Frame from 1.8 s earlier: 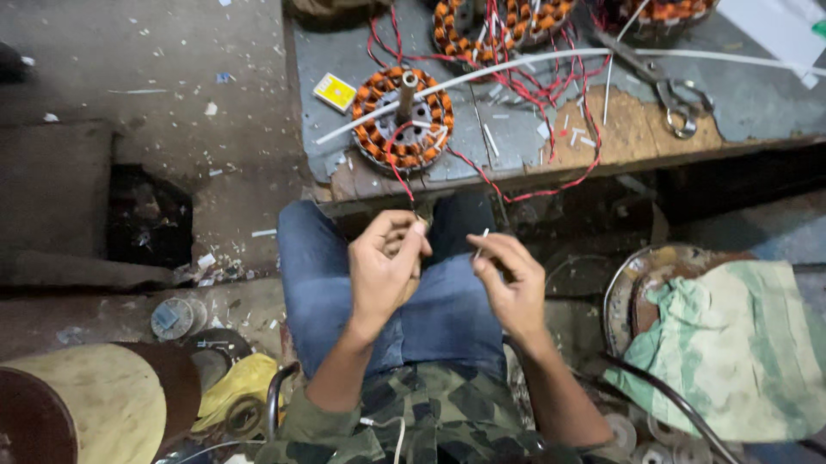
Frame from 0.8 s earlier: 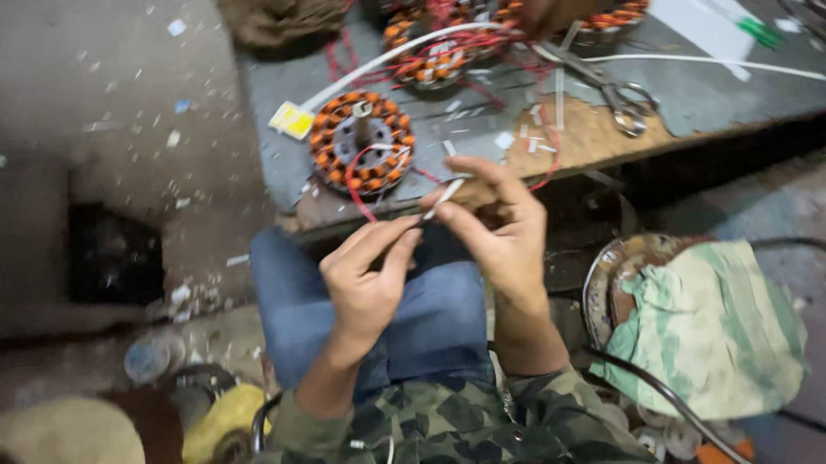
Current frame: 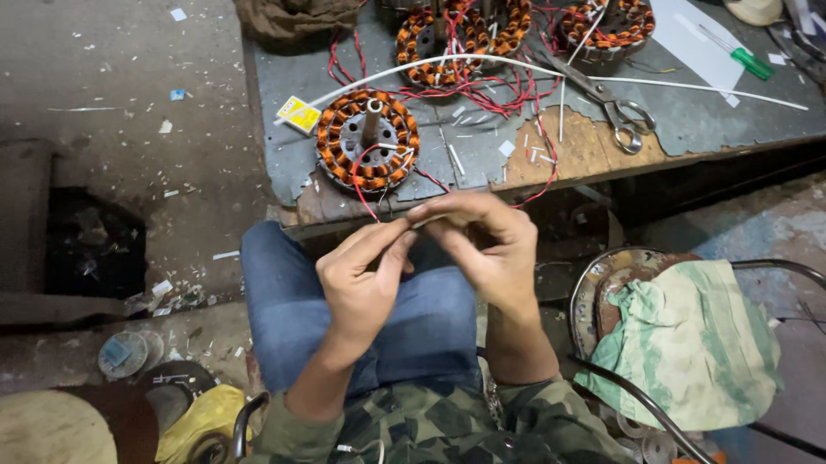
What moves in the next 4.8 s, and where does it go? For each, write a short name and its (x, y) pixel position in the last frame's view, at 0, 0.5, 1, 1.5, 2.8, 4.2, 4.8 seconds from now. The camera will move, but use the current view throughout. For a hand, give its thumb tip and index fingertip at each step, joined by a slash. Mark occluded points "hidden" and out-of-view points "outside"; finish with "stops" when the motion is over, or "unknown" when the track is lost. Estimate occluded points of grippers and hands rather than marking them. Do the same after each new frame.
short white insulating sleeve: (430, 220) (431, 213) (425, 196) (419, 188) (405, 223) hidden hidden
left hand: (407, 233)/(405, 220) (403, 226)/(398, 191) (405, 205)/(406, 186) (402, 192)/(404, 169) (392, 168)/(387, 154) (378, 175)/(378, 160) (379, 176)/(378, 166)
right hand: (431, 227)/(430, 207) (432, 215)/(440, 190) (470, 197)/(474, 190) (430, 195)/(438, 179) (403, 212)/(409, 180) (423, 182)/(422, 161) (429, 183)/(426, 160)

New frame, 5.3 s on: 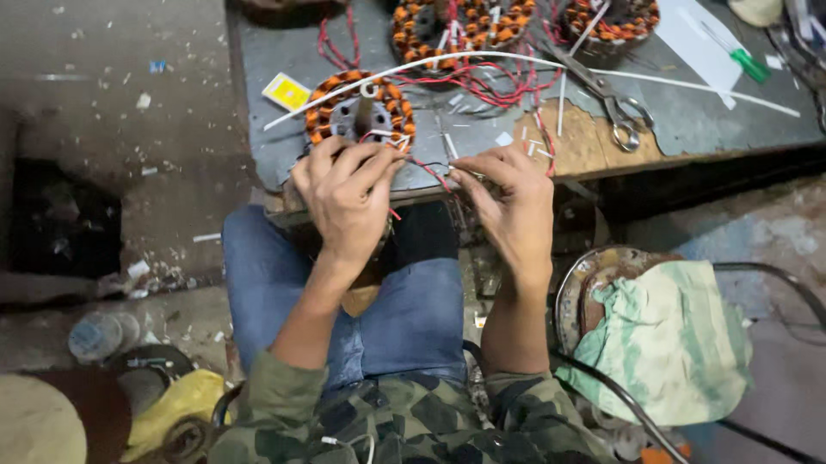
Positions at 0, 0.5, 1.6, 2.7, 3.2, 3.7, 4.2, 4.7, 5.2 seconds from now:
copper-wound fan stator with shaft: (360, 121) (350, 116) (335, 108) (334, 106) (332, 101) (311, 102) stops
long twisted red wire: (551, 155) (551, 155) (551, 155) (551, 155) (551, 155) (551, 155) (551, 155) (555, 183) (532, 118)
left hand: (401, 165)/(391, 152) (393, 158)/(389, 144) (375, 154)/(376, 139) (376, 153)/(378, 139) (383, 154)/(376, 134) (373, 149)/(365, 120) (250, 372)/(304, 380) (349, 443)/(360, 458) (304, 435)/(354, 459)
right hand: (455, 175)/(460, 160) (413, 159)/(413, 144) (408, 151)/(400, 138) (405, 160)/(402, 130) (403, 155)/(406, 133) (397, 154)/(400, 125) (535, 180)/(531, 183) (543, 190)/(527, 194) unknown

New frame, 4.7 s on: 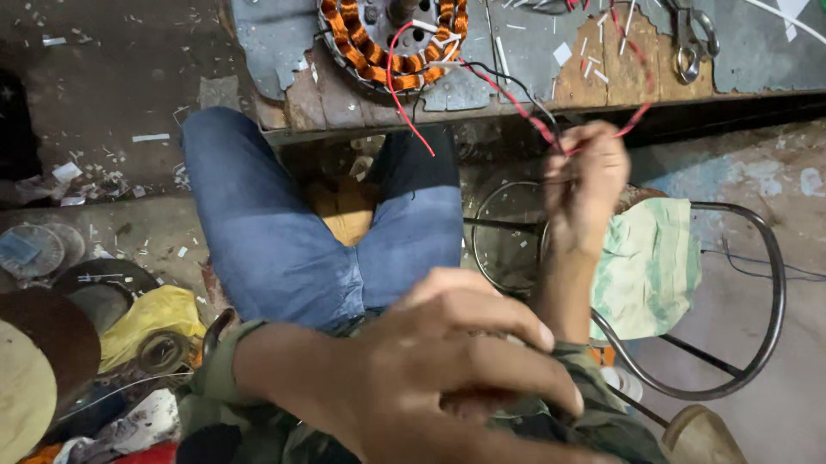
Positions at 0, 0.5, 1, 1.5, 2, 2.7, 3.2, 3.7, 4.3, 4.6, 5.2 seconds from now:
copper-wound fan stator with shaft: (394, 23) (394, 23) (394, 23) outside outside (382, 3) (376, 8) outside (401, 9) (402, 6) outside
long twisted red wire: (626, 129) (617, 45) outside outside outside (575, 86) stops
thin black lead wire: (516, 84) (516, 84) (516, 84) (516, 84) (516, 84) (516, 84) (516, 84) (516, 84) (499, 105) (501, 115) (458, 106)
left hand: (519, 430)/(568, 461) (485, 429)/(540, 451) (396, 69)/(385, 53) outside (387, 4)/outside (390, 25)/outside (380, 23)/outside (390, 24)/(383, 4) (419, 85)/(436, 46) (418, 82)/(438, 47) (411, 72)/(431, 32)

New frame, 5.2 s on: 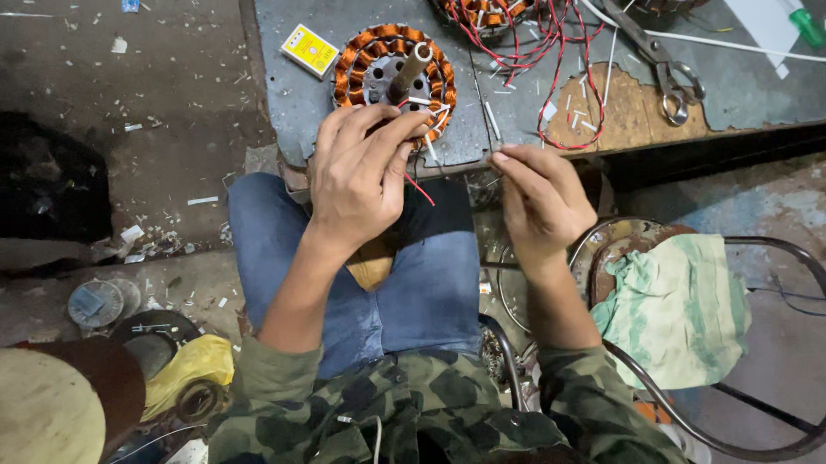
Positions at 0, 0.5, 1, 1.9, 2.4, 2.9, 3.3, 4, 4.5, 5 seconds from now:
copper-wound fan stator with shaft: (394, 85) (398, 60) (391, 57) (376, 48) (370, 50) (386, 55) (385, 56) (394, 65) stops
short white insulating sleeve: (431, 151) (431, 151) (431, 151) (431, 151) (431, 151) (455, 110) (455, 88) (436, 78) (429, 90) (428, 78)
thin black lead wire: (458, 171) (458, 171) (445, 142) (430, 132) (422, 126) (467, 86) (475, 63) (383, 37) (299, 13) hidden
left hand: (407, 146)/(420, 115) (413, 124)/(421, 90) (407, 106)/(410, 85) (386, 70)/(412, 44) (390, 66)/(413, 33) (396, 57)/(412, 23) (384, 53)/(382, 23) (341, 35)/(345, 0) (277, 0)/(278, 4) outside
right hand: (496, 159)/(503, 152) (463, 138)/(468, 133) (449, 125)/(457, 117) (445, 108)/(438, 90) (434, 102)/(431, 80) (473, 103)/(494, 99) (443, 95)/(448, 78) (431, 71)/(431, 55) (430, 83)/(435, 66) (419, 68)/(428, 52)

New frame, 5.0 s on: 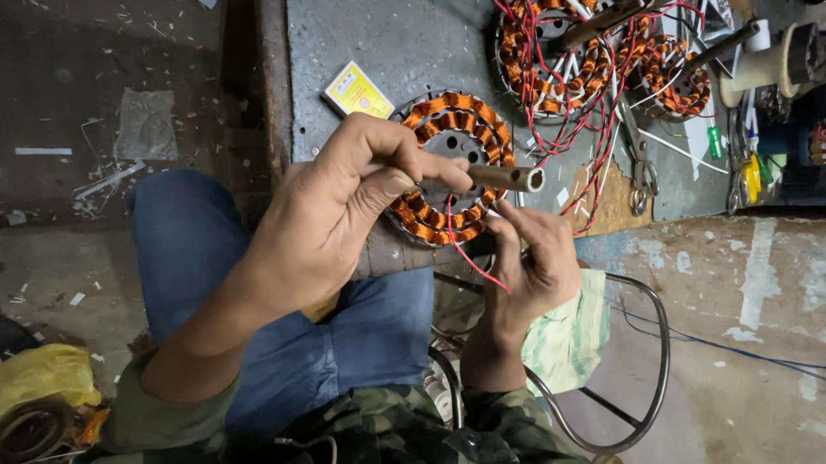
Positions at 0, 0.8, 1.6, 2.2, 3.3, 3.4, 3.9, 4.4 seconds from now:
copper-wound fan stator with shaft: (440, 168) (440, 168) (439, 162) (431, 165) (439, 190) stops
short white insulating sleeve: hidden hidden hidden hidden (504, 273) (491, 280) (499, 305) (543, 309)
thin black lead wire: hidden hidden (520, 211) hidden (531, 250) (531, 250) (526, 290) (568, 375)
left hand: (397, 177)/(404, 175) (405, 170)/(409, 166) (491, 214)/(484, 189) (491, 202)/(489, 180) (528, 364)/(567, 336) (499, 341)/(534, 312) (531, 358)/(545, 351) (551, 381)/(558, 372)
right hand: (495, 211)/(512, 204) (495, 193)/(519, 188) (512, 204)/(522, 228) (514, 201)/(526, 209) (514, 291)/(515, 283) (495, 293)/(482, 289) (512, 326)/(514, 324) (561, 345)/(579, 313)

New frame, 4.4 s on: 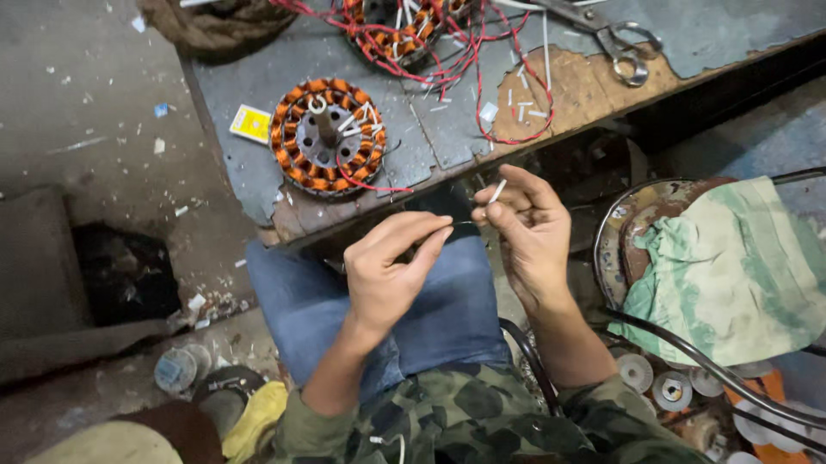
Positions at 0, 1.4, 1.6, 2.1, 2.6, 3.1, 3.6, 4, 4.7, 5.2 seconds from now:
copper-wound fan stator with shaft: (327, 135) (327, 135) (327, 135) (336, 116) (330, 115) (326, 112) (321, 109) (316, 108) (290, 116) (290, 116)
short white insulating sleeve: (497, 192) (452, 155) (455, 152) (439, 169) (412, 165) (436, 151) (435, 154) (432, 153) (428, 159) (415, 174)
thin black lead wire: (462, 223) (488, 148) (463, 152) (406, 160) (390, 158) (387, 145) (389, 147) (388, 143) (376, 145) (376, 156)
left hand: (443, 234)/(439, 220) (426, 173)/(429, 153) (423, 168)/(432, 139) (360, 160)/(373, 126) (365, 158)/(366, 145) (372, 155)/(359, 134) (374, 154)/(367, 139) (366, 146)/(367, 132) (348, 151)/(343, 138) (378, 205)/(389, 197)
right hand: (493, 209)/(504, 172) (527, 129)/(534, 125) (457, 181)/(484, 140) (450, 173)/(451, 153) (409, 172)/(407, 160) (408, 152)/(407, 138) (410, 154)/(408, 139) (411, 151)/(407, 134) (404, 154)/(406, 139) (411, 181)/(406, 147)

